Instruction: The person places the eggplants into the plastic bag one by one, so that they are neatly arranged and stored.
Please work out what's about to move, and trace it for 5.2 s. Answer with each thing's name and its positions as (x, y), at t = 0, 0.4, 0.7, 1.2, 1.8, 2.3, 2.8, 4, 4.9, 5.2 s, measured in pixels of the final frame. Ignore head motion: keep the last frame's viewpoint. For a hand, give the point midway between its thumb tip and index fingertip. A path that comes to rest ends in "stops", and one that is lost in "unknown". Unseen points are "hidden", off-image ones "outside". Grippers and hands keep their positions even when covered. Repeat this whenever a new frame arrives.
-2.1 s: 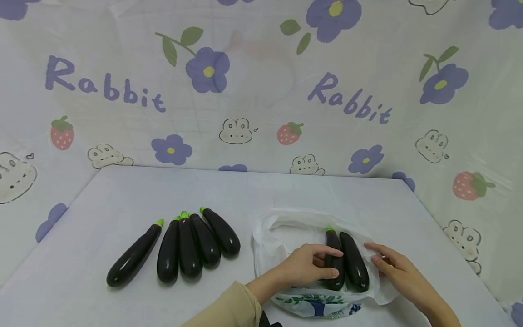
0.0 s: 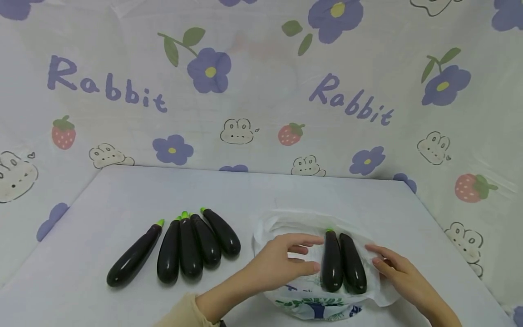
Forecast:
dark purple eggplant: (135, 256) (135, 256) (135, 256) (135, 256) (135, 256) (135, 256) (135, 255) (122, 255) (127, 242) (129, 240)
left hand: (322, 245) (252, 247) (207, 240) (151, 231) (146, 233) (150, 234) (152, 235) (147, 235) (142, 223) (142, 222)

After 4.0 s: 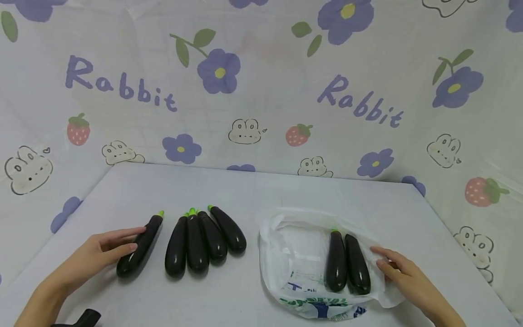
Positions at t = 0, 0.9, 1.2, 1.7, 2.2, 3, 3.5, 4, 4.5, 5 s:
dark purple eggplant: (141, 247) (145, 235) (147, 233) (152, 233) (155, 233) (160, 235) (173, 234) (215, 237) (249, 244) (284, 252)
left hand: (157, 230) (152, 219) (152, 218) (154, 218) (157, 218) (161, 218) (172, 214) (207, 215) (249, 225) (286, 231)

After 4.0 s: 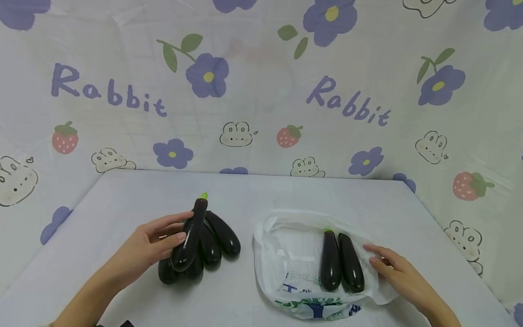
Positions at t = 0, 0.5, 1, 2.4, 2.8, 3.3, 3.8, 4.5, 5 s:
dark purple eggplant: (190, 235) (234, 243) (272, 250) (314, 258) (313, 258) (313, 259) stops
left hand: (199, 219) (241, 227) (278, 232) (320, 240) (320, 239) (320, 241) (317, 244) stops

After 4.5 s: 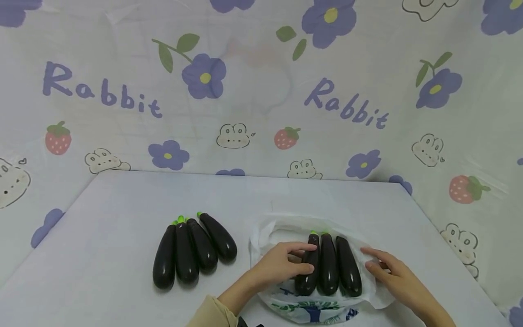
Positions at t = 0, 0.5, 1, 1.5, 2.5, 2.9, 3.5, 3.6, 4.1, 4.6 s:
left hand: (315, 249) (315, 251) (315, 252) (316, 252) (315, 251) (315, 251) (312, 247) (312, 247) (313, 246) (260, 228)

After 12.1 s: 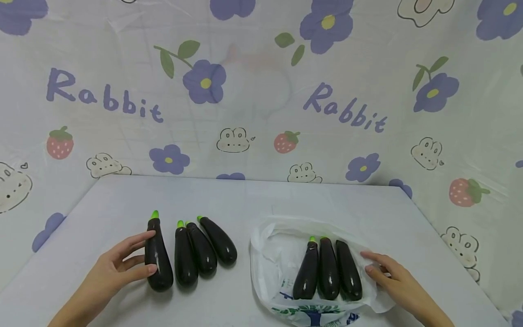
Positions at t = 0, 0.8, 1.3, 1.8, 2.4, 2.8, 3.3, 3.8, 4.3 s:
dark purple eggplant: (157, 253) (160, 254) (172, 252) (222, 255) (279, 256) (304, 258) (301, 260) (292, 263) (288, 267)
left hand: (169, 240) (172, 240) (183, 238) (229, 240) (284, 239) (307, 242) (307, 241) (301, 247) (300, 249)

